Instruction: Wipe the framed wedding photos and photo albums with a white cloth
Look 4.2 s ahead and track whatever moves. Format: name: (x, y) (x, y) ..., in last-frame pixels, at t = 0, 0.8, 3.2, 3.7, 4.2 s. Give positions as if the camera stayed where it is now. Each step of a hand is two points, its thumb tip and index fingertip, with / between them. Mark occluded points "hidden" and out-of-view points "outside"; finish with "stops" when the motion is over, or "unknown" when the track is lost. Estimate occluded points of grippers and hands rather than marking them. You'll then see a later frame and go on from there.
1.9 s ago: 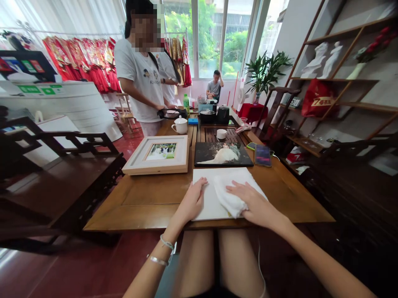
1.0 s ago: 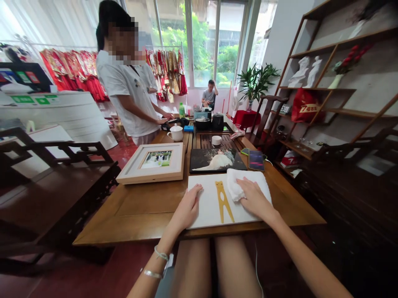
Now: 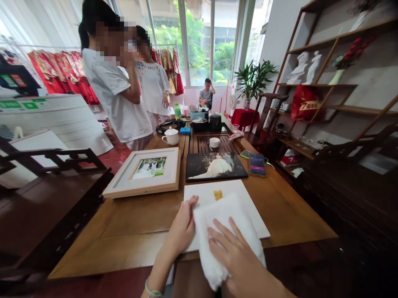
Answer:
white cloth: (225, 236) (225, 212) hidden hidden hidden
white close-up wedding photo plaque: (224, 214) (222, 211) hidden hidden (287, 217)
left hand: (193, 214)/(199, 201) (193, 212)/(195, 196) (204, 155)/(190, 150) (208, 163)/(191, 158) (200, 148)/(194, 147)
right hand: (232, 268)/(205, 243) (219, 234)/(203, 215) unknown

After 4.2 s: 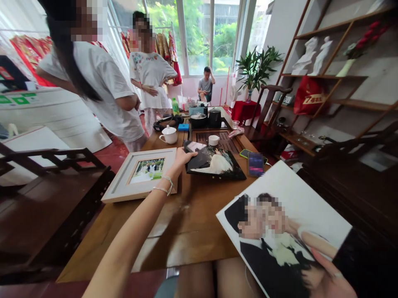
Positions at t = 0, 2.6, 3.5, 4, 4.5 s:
white cloth: hidden (265, 219) (291, 221) (282, 216) (273, 211)
white close-up wedding photo plaque: (285, 229) (212, 170) stops
dark full-length wedding photo plaque: (215, 161) (178, 250) (208, 235) (216, 223) (220, 227)
left hand: (199, 151)/(192, 149) (135, 261)/(128, 251) (180, 226)/(176, 219) (192, 220)/(178, 204) (194, 222)/(183, 202)
right hand: (311, 261)/(309, 242) (251, 196)/(242, 190) (311, 219)/(298, 203) unknown

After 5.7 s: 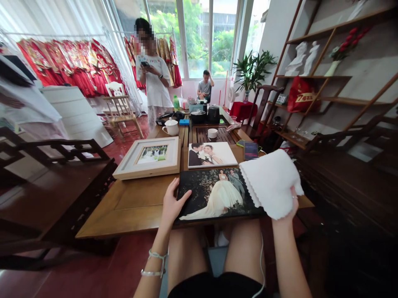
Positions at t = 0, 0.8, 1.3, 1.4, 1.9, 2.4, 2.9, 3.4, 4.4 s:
white cloth: (272, 182) (257, 183) (247, 170) (243, 163) (233, 168) (239, 183) (232, 208) (232, 182) (225, 199)
left hand: (190, 191)/(181, 178) (194, 193)/(189, 180) (195, 193)/(190, 178) (195, 192)/(190, 178) (194, 191)/(191, 178) (195, 193)/(192, 179) (194, 192)/(191, 179) (195, 193)/(192, 179) (192, 191)/(195, 180)
right hand: (292, 185)/(280, 174) (258, 196)/(249, 181) (252, 184)/(245, 171) (244, 178)/(236, 168) (239, 183)/(225, 169) (248, 200)/(229, 183) (241, 227)/(218, 205) (227, 193)/(218, 176) (237, 219)/(214, 200)

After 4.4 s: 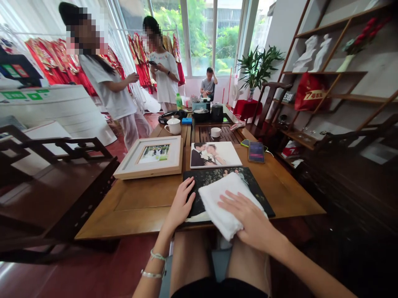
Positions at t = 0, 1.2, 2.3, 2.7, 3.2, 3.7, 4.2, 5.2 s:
white cloth: (229, 204) (225, 188) (241, 183) (231, 188) (243, 173) (228, 200) (240, 185) (220, 202)
right hand: (241, 224)/(217, 203) (220, 202)/(212, 185) (248, 199)/(233, 183) (229, 205)/(217, 187) (238, 184)/(228, 169) (231, 224)/(210, 200) (247, 205)/(226, 185) (217, 222)/(200, 198)

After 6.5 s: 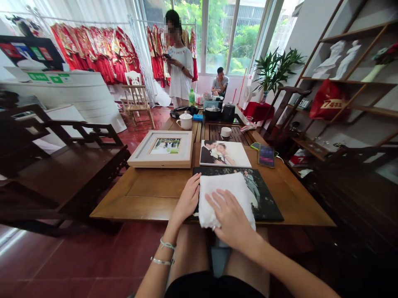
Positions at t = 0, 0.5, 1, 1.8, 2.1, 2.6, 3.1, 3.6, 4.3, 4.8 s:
white cloth: (225, 200) (224, 189) (228, 206) (217, 220) (225, 214) (229, 177) (233, 192) (246, 190) (265, 196) (252, 193)
left hand: (199, 186)/(205, 178) (200, 185)/(205, 177) (199, 187)/(204, 178) (194, 180)/(202, 175) (200, 184)/(203, 177) stops
right hand: (216, 223)/(205, 197) (212, 204)/(208, 182) (232, 228)/(209, 207) (199, 235)/(199, 206) (221, 238)/(205, 208) (223, 191)/(213, 172) (235, 211)/(216, 190) (240, 206)/(228, 182) (255, 204)/(247, 183) (252, 211)/(235, 187)

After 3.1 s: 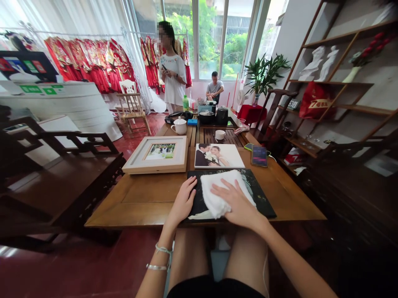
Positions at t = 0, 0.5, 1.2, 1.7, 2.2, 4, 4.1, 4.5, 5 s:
white cloth: (226, 192) (239, 190) (257, 194) (245, 193) (220, 191) (208, 171) (212, 170) (218, 213) (218, 206)
right hand: (229, 211)/(210, 191) (234, 205)/(222, 183) (249, 203)/(240, 183) (246, 210)/(228, 188) (213, 207)/(202, 185) (207, 171)/(206, 171) (215, 174)/(213, 172) (211, 241)/(200, 216) (209, 231)/(199, 199)

